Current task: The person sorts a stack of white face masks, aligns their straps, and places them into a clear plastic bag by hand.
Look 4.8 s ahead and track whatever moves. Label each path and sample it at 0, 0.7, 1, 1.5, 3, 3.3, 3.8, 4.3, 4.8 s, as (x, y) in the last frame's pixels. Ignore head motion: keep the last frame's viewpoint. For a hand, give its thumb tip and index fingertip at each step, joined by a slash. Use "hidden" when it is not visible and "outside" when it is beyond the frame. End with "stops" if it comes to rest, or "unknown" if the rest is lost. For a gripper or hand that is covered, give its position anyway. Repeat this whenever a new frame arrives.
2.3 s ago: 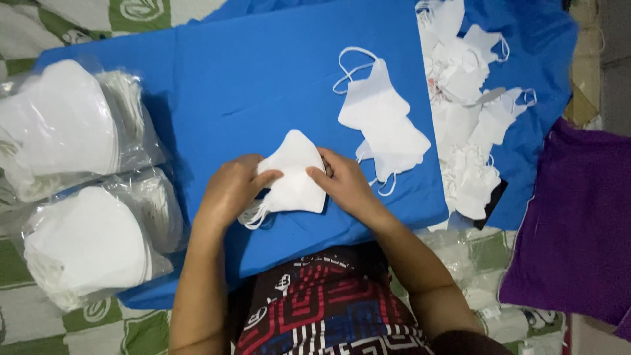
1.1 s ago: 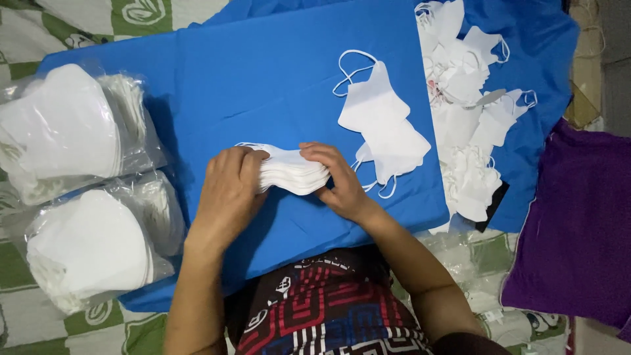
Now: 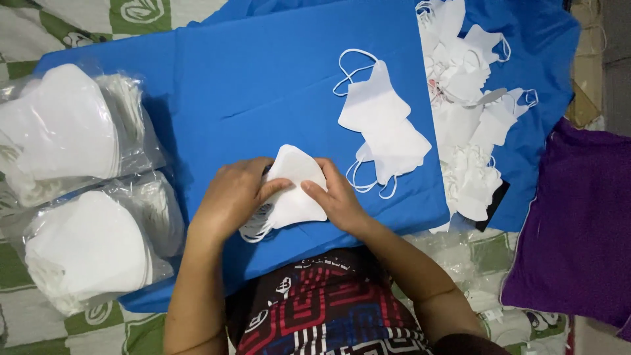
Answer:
clear plastic bag: hidden hidden hidden hidden hidden hidden (554, 155) (311, 92) (292, 83)
left hand: (290, 181)/(271, 167) (281, 178)/(266, 167) (282, 181)/(264, 168) (279, 184)/(254, 159) (224, 163)/(201, 123) (227, 160)/(212, 127) (259, 163)/(259, 129) (262, 145)/(258, 106) (227, 122)/(199, 82)
right hand: (305, 182)/(303, 166) (322, 185)/(335, 152) (465, 169)/(481, 162) (430, 226)/(432, 225) (458, 198)/(497, 196) (425, 229)/(434, 223) (560, 188)/(579, 173) (332, 200)/(327, 167) (364, 133)/(369, 109)

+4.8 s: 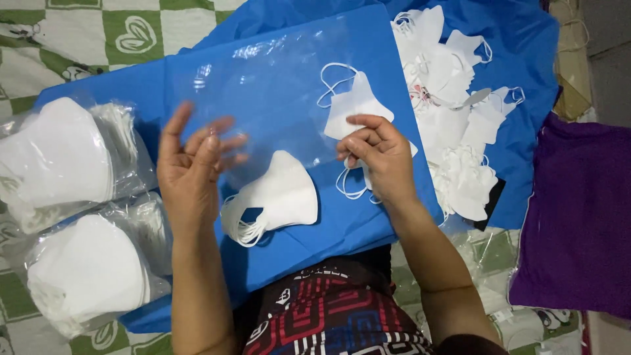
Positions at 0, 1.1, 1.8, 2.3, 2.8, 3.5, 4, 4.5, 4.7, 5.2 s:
stack of white face masks: (283, 195) (283, 195) (290, 195) (292, 195) (293, 203) (303, 218) (283, 188) (287, 198) (287, 196) (281, 182)
clear plastic bag: (276, 99) (251, 91) (253, 95) (253, 95) (253, 95) (254, 97) (256, 107) stops
left hand: (213, 140)/(184, 106) (238, 153)/(229, 133) (291, 190)/(268, 169) (292, 190)/(266, 161) (297, 201)/(278, 182) (264, 154)/(264, 126) (264, 160)/(267, 139) (261, 158)/(262, 139) (256, 148)/(262, 136) (259, 145)/(260, 141)
right hand: (348, 141)/(351, 117) (316, 146)/(297, 137) (304, 191)/(309, 160) (305, 190)/(308, 158) (304, 196)/(303, 158) (320, 203)/(309, 183) (292, 173)/(286, 156) (293, 180)/(287, 165) (294, 179)/(287, 163) (294, 166)/(284, 149)

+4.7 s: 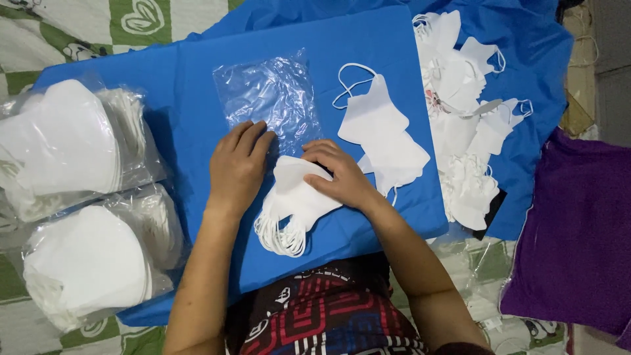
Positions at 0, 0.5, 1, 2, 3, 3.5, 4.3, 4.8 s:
stack of white face masks: (297, 195) (292, 181) (290, 177) (289, 163) (288, 138) (289, 131) (282, 112) (284, 111)
clear plastic bag: (268, 102) (271, 101) (273, 100) (270, 101) (273, 94) (272, 90) stops
left hand: (265, 143)/(273, 131) (271, 141)/(272, 137) (264, 150)/(273, 146) (258, 161)/(254, 128) (264, 151)/(258, 129) (258, 150)/(256, 124) (248, 156)/(253, 121) (252, 153)/(257, 131)
right hand: (303, 178)/(297, 161) (304, 165)/(296, 147) (304, 163)/(290, 152) (288, 190)/(282, 152) (293, 166)/(265, 133) (290, 162)/(264, 124) (282, 134)/(251, 98) (292, 132)/(265, 103)

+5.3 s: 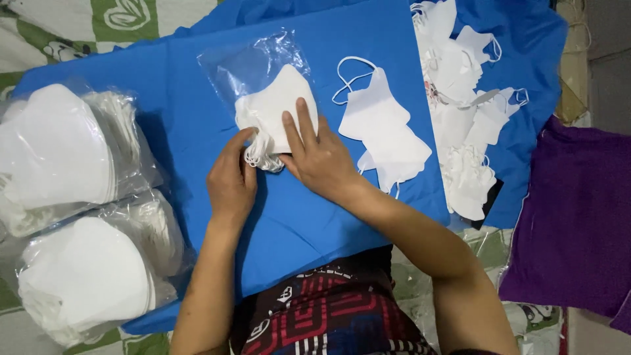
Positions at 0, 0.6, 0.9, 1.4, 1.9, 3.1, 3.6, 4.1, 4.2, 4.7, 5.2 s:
stack of white face masks: (279, 108) (278, 87) (275, 87) (273, 89) (266, 93) (270, 101) (272, 105) stops
clear plastic bag: (259, 85) (265, 91) (265, 95) (265, 99) (260, 103) (264, 112) (266, 115) (270, 112) stops
left hand: (245, 155)/(250, 133) (257, 158)/(268, 135) (257, 157)/(252, 129) (266, 128)/(270, 104) (260, 140)/(260, 111) (258, 173)/(253, 177) (252, 177)/(250, 180) (239, 148)/(235, 153) (241, 146)/(233, 148) (242, 145)/(234, 146) (244, 145)/(224, 126)
right hand: (282, 146)/(280, 111) (298, 114)/(272, 91) (311, 127)/(296, 115) (315, 155)/(296, 144) (325, 165)/(311, 156) (310, 156)/(314, 157) (315, 159)/(314, 156) (311, 132)/(307, 129) (311, 132)/(309, 130) (309, 131)/(315, 103) (309, 132)/(311, 127)

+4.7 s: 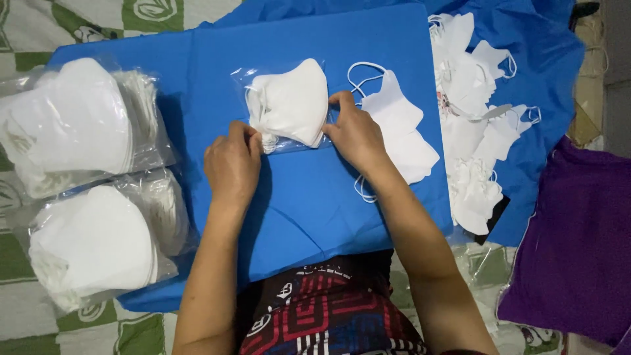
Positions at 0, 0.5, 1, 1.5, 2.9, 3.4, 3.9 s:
stack of white face masks: (290, 105) (292, 105) (309, 134) (287, 195) (63, 109) (51, 95) (32, 72)
clear plastic bag: (285, 106) (287, 107) (306, 137) (284, 197) (58, 113) (47, 98) (30, 76)
pile of bagged white masks: (101, 239) (101, 239) (101, 239) (101, 239) (120, 236) (112, 223) (102, 202)
pile of bagged white masks: (79, 123) (79, 123) (79, 123) (79, 123) (79, 123) (78, 123) (63, 100)
left hand: (258, 139)/(250, 139) (261, 138)/(243, 118) (280, 159)/(251, 118) (277, 219)/(217, 164) (201, 263)/(135, 277) (183, 247)/(146, 251) (182, 233)/(144, 240)
right hand: (325, 130)/(333, 103) (325, 131)/(327, 127) (339, 163)/(345, 155) (332, 219)/(341, 190) (293, 218)/(286, 206) (301, 222)/(292, 217) (301, 223)/(289, 221)

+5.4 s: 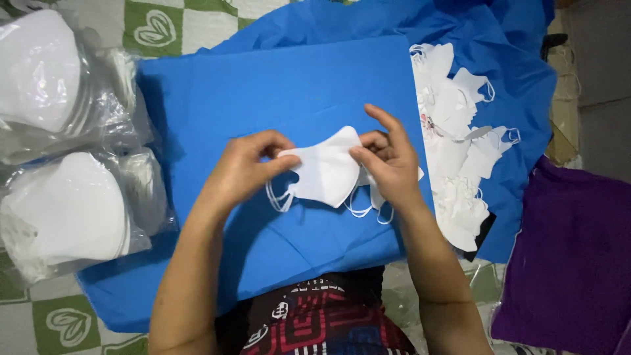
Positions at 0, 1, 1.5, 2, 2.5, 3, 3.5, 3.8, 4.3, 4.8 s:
white face mask: (325, 168) (285, 143) stops
white face mask: (380, 185) (380, 185) (384, 162) (387, 160) (396, 155) (324, 180) (292, 138) stops
white face mask: hidden (373, 147) (373, 147) (373, 147) (373, 147) (373, 147) (373, 147) (373, 147) (373, 148) (359, 175)
left hand: (295, 169)/(292, 153) (248, 149)/(228, 134) (241, 141)/(229, 136) (239, 140)/(228, 135) (271, 155)/(263, 138) (295, 194)/(296, 171) (241, 149)/(239, 131) (233, 151)/(233, 143) (257, 153)/(251, 134) (353, 204)/(338, 152)
right hand: (355, 151)/(373, 105) (395, 162)/(410, 129) (401, 168)/(417, 149) (405, 166)/(412, 155) (411, 165)/(423, 127) (355, 191)/(350, 177) (320, 154)/(313, 139) (307, 160)/(309, 143) (387, 145)/(400, 125) (382, 170)/(396, 160)

